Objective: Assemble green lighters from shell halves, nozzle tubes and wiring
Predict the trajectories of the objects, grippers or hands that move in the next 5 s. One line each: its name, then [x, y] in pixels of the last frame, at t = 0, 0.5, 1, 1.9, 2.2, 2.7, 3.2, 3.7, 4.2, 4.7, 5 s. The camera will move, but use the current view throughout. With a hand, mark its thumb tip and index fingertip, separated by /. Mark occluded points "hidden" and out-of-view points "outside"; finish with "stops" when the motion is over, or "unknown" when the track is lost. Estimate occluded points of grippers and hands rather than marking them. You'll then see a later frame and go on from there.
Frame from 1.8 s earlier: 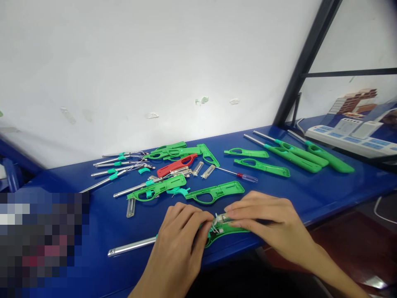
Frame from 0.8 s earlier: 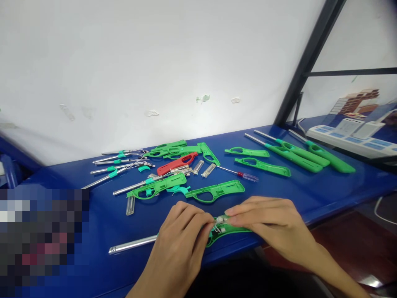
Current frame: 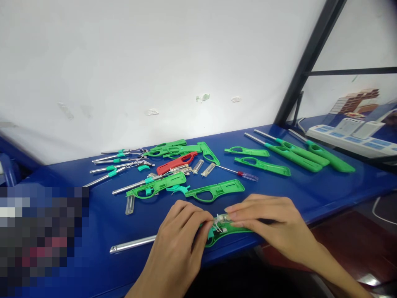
green lighter body with metal nozzle: [208, 235] [204, 233] [204, 231] [204, 230] stops
left hand: [208, 220]/[217, 226] [212, 235]/[211, 210] [208, 237]/[211, 222] [209, 240]/[213, 222] [208, 236]/[213, 221] [205, 235]/[218, 223] [207, 234]/[219, 226] [207, 234]/[218, 225] [202, 232]/[216, 220] [197, 230]/[213, 220] [180, 223]/[195, 213]
right hand: [236, 219]/[227, 222] [233, 216]/[223, 203] [235, 220]/[226, 213] [239, 219]/[225, 217] [237, 219]/[224, 217] [242, 222]/[221, 218] [240, 223]/[222, 219] [247, 210]/[230, 205] [232, 174]/[223, 173] [235, 145]/[228, 145] [233, 150]/[228, 148]

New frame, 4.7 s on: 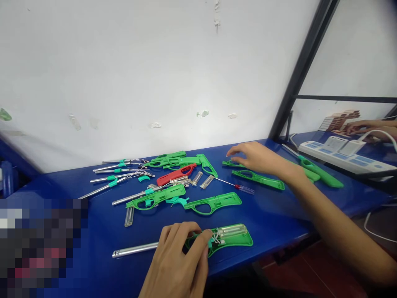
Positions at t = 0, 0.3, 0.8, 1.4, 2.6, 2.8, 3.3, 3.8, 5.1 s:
green cover shell half: [206, 164] [206, 164] [206, 164] [206, 163] [209, 233] [208, 224] [193, 196] [196, 197] [200, 200]
left hand: [197, 243]/[213, 233] [181, 235]/[195, 224] [168, 224]/[178, 216] [169, 225]/[181, 219] [181, 243]/[196, 225] [176, 236]/[187, 219] [159, 219]/[164, 205] [161, 220]/[166, 206] [166, 223]/[171, 212]
right hand: [233, 158]/[227, 158] [231, 163]/[226, 161] [223, 160]/[223, 157] [214, 168]/[203, 167] [211, 223]/[200, 228] [216, 241]/[203, 218] [238, 223]/[228, 197] [233, 244]/[217, 239] [242, 239]/[220, 237]

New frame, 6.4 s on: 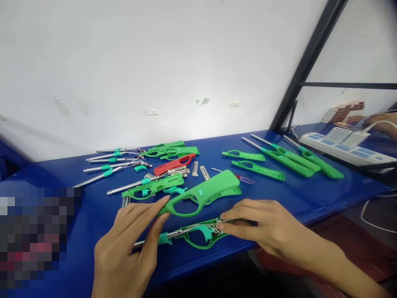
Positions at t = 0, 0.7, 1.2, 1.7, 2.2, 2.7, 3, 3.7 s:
green cover shell half: [202, 193] [207, 201] [216, 223] [215, 227] [214, 228] [215, 229] [217, 230] [222, 234]
left hand: [164, 214]/[172, 201] [168, 215]/[176, 202] [178, 224]/[188, 215] [176, 235]/[189, 220] [175, 235]/[190, 220] [169, 240]/[188, 224] [164, 239]/[189, 224] [166, 230]/[179, 213]
right hand: [240, 226]/[217, 229] [249, 223]/[238, 223] [237, 231]/[223, 217] [233, 232]/[218, 222] [232, 233]/[217, 222] [233, 233]/[217, 221] [236, 236]/[220, 226] [227, 241]/[219, 232]

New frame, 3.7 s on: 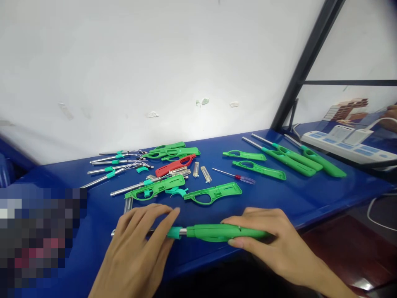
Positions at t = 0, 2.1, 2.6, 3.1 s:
green lighter body with metal nozzle: [205, 233] [226, 263] [231, 262] [227, 263]
green cover shell half: [222, 234] [248, 265] [252, 264] [247, 263]
right hand: [228, 241]/[220, 232] [252, 282]/[240, 257] [259, 274]/[245, 243] [246, 267]/[240, 245]

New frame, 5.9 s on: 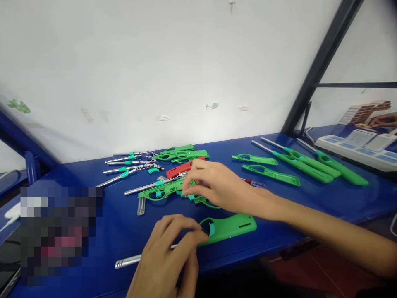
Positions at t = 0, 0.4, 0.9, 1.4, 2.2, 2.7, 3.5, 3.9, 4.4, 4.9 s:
screwdriver with red and purple handle: [249, 181] [249, 181] [249, 181] [249, 181] [249, 181] [249, 181] [249, 181] [256, 171] [318, 158] [266, 179]
tiny silver screw: hidden [248, 207] [256, 216] [255, 216] [249, 210] [244, 208] hidden hidden hidden hidden
left hand: [185, 243]/[207, 242] [202, 240]/[211, 214] stops
right hand: [186, 190]/[186, 192] [249, 198]/[249, 205] [258, 202]/[254, 204] [255, 212]/[257, 219] [251, 207]/[258, 223] [244, 206]/[260, 220] [260, 184]/[257, 178] [264, 171]/[263, 171] [337, 133]/[334, 129] [263, 168]/[260, 166]

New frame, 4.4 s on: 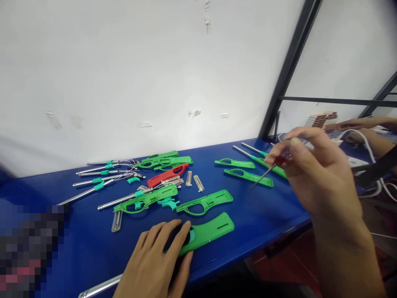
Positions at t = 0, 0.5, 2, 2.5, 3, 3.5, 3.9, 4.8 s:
screwdriver with red and purple handle: [277, 163] [237, 184] [231, 188] [226, 192] [229, 200] [224, 202] [237, 189] [239, 195]
left hand: [184, 248]/[192, 222] [183, 250]/[192, 222] [183, 250]/[191, 222] [184, 249]/[191, 222] [182, 249]/[191, 223] [183, 248]/[189, 222] [184, 248]/[190, 223] [189, 255]/[194, 225]
right hand: [289, 141]/[287, 139] [234, 174]/[233, 172] [225, 179]/[225, 178] [214, 198]/[220, 188] [231, 198]/[223, 196] [221, 213]/[211, 198] [237, 181]/[229, 176] unknown

